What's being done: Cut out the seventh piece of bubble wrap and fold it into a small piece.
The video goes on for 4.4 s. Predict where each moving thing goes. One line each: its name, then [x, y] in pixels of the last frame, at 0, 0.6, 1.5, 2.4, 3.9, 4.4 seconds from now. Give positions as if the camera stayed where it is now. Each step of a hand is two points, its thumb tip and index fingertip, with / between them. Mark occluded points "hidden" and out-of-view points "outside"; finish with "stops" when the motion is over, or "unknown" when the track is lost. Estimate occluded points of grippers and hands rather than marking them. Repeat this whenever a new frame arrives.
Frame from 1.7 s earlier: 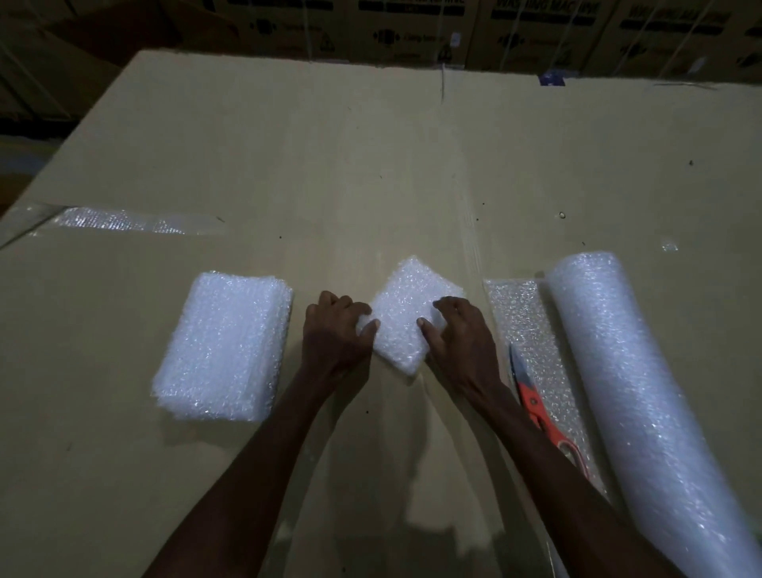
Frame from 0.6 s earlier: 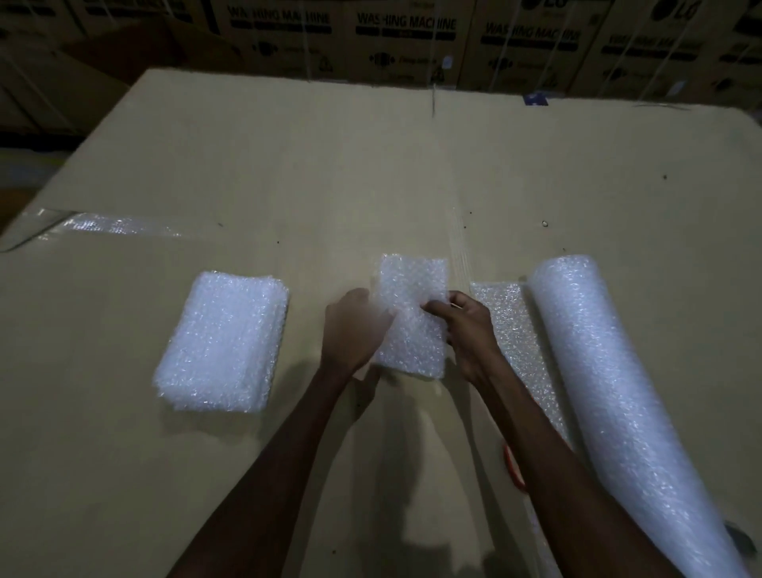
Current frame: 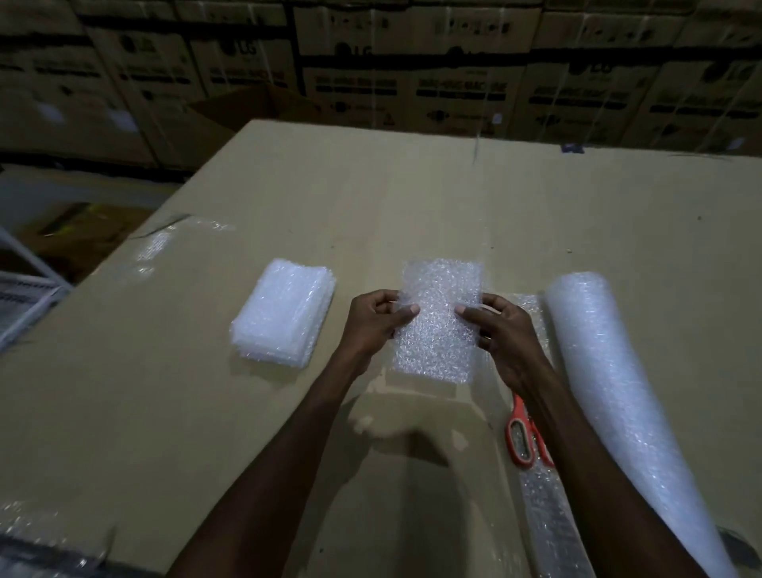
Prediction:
folded bubble wrap piece: [437, 319] [321, 303] [289, 298] [284, 308] hidden hidden
stack of folded bubble wrap: [283, 312] [283, 312] [283, 312] [283, 312] [277, 285] [283, 286]
left hand: [419, 308]/[408, 300] [297, 286]/[296, 288] [269, 282]/[262, 287] [265, 300]/[280, 278] [260, 317]/[264, 287] unknown
right hand: [454, 313]/[462, 301] [342, 301]/[352, 293] [299, 286]/[324, 293] [288, 305]/[315, 280] [291, 309]/[301, 269] [285, 308]/[308, 277]

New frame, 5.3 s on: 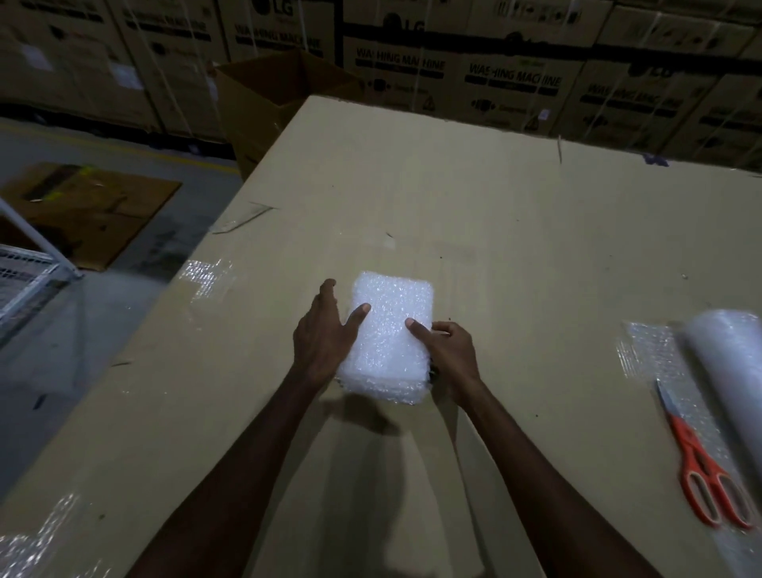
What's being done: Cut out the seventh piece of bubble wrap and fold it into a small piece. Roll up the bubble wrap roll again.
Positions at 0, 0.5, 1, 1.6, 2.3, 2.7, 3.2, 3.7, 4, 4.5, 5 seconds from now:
orange-handled scissors: [694, 455] [694, 455] [694, 455] [694, 455] [606, 428] [595, 444] [606, 472] stops
bubble wrap roll: [735, 369] [735, 369] [735, 369] [735, 369] [735, 369] [735, 369] outside outside outside outside [663, 329]
left hand: [364, 303]/[331, 282] [382, 323]/[378, 293] [387, 313]/[382, 282] [624, 435]/[595, 390] [628, 471]/[605, 427] [624, 468]/[601, 423] [749, 461]/[729, 413] [710, 448]/outside [687, 444]/[760, 396] [634, 413]/[668, 364] [585, 339]/[554, 292]
right hand: [407, 318]/[425, 326] [395, 326]/[414, 297] [422, 316]/[439, 289] [677, 448]/[674, 430] [648, 497]/[657, 462] [638, 512]/[633, 474] outside outside [743, 510]/outside [705, 490]/[741, 432] [640, 378]/[633, 316]

